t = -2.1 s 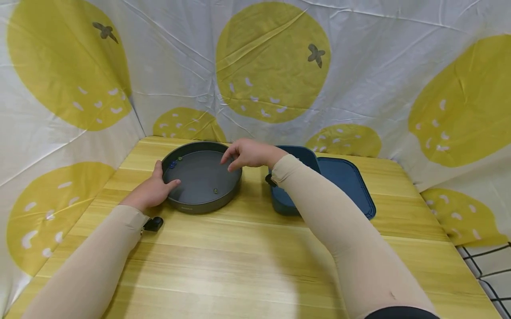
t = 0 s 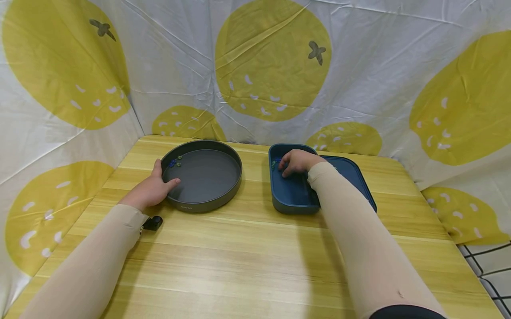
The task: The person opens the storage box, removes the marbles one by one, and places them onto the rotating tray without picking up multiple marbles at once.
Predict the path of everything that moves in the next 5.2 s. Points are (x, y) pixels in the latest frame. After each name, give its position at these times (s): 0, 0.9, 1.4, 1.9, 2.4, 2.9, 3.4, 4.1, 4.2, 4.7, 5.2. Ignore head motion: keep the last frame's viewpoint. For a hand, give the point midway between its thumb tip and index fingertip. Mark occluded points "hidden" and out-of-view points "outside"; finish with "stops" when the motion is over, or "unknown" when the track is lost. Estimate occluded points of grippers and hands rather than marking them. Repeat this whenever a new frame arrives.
clear greenish glass marble: hidden hidden hidden hidden hidden hidden (274, 172) (262, 158) (250, 160) (228, 173) (204, 187)
right hand: (286, 173) (286, 170) (285, 168) (283, 168) (285, 166) (280, 169) (278, 174) (264, 159) (256, 161) (232, 163) (279, 162)

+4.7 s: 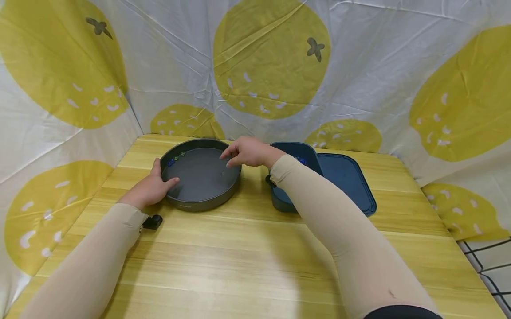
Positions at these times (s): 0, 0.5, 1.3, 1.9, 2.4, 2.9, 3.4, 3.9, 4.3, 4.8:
clear greenish glass marble: (227, 172) (203, 186) hidden hidden hidden hidden hidden hidden hidden hidden
clear greenish glass marble: hidden hidden hidden hidden (273, 168) (273, 170) (272, 172) (273, 173) (277, 163) (257, 158)
right hand: (231, 162) (279, 160) (287, 165) (282, 165) (277, 168) (278, 172) (277, 174) (277, 174) (280, 164) (262, 160)

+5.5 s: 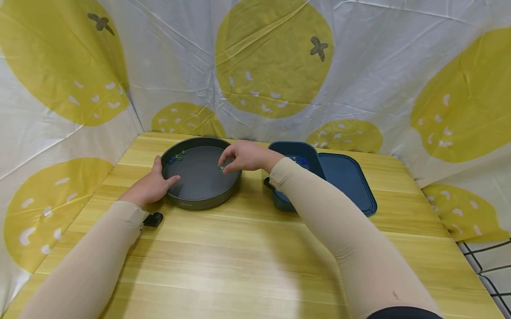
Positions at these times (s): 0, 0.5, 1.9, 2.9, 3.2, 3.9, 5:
clear greenish glass marble: (222, 168) (209, 189) hidden hidden hidden hidden hidden
right hand: (226, 170) (234, 162) (288, 157) (282, 181) (286, 173) (288, 168) (281, 179)

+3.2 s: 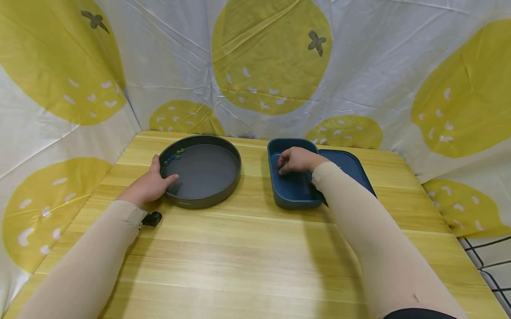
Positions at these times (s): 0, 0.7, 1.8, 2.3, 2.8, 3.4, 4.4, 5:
clear greenish glass marble: hidden hidden (276, 175) (273, 167) (269, 154) (231, 160) (192, 184) (192, 184)
right hand: (285, 171) (287, 165) (281, 177) (280, 169) (275, 156) (238, 160) (273, 151) (288, 166)

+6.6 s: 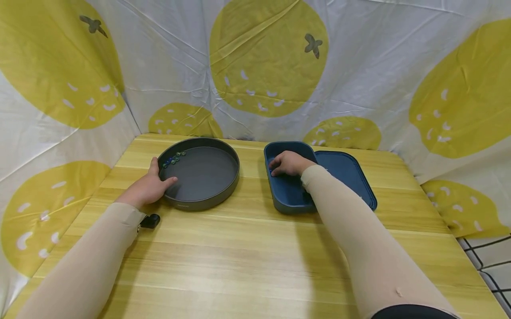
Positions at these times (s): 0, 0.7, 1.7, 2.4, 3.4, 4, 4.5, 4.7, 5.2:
blue glass marble: (271, 170) (270, 166) (235, 159) (204, 191) hidden hidden hidden hidden hidden
right hand: (276, 172) (276, 167) (238, 159) (261, 154) (281, 171) (276, 179) stops

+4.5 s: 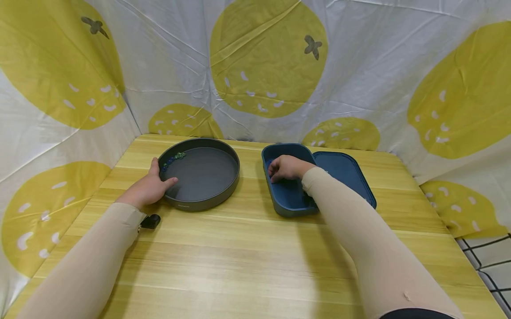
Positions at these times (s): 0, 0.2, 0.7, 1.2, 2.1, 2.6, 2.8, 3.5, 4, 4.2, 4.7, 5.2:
blue glass marble: (271, 178) (271, 179) (271, 175) (250, 160) (187, 178) hidden hidden hidden hidden hidden hidden hidden
right hand: (276, 180) (276, 181) (277, 178) (255, 163) (284, 160) (286, 162) (287, 167) (277, 175) (276, 181) (277, 182) (278, 182) (278, 175)

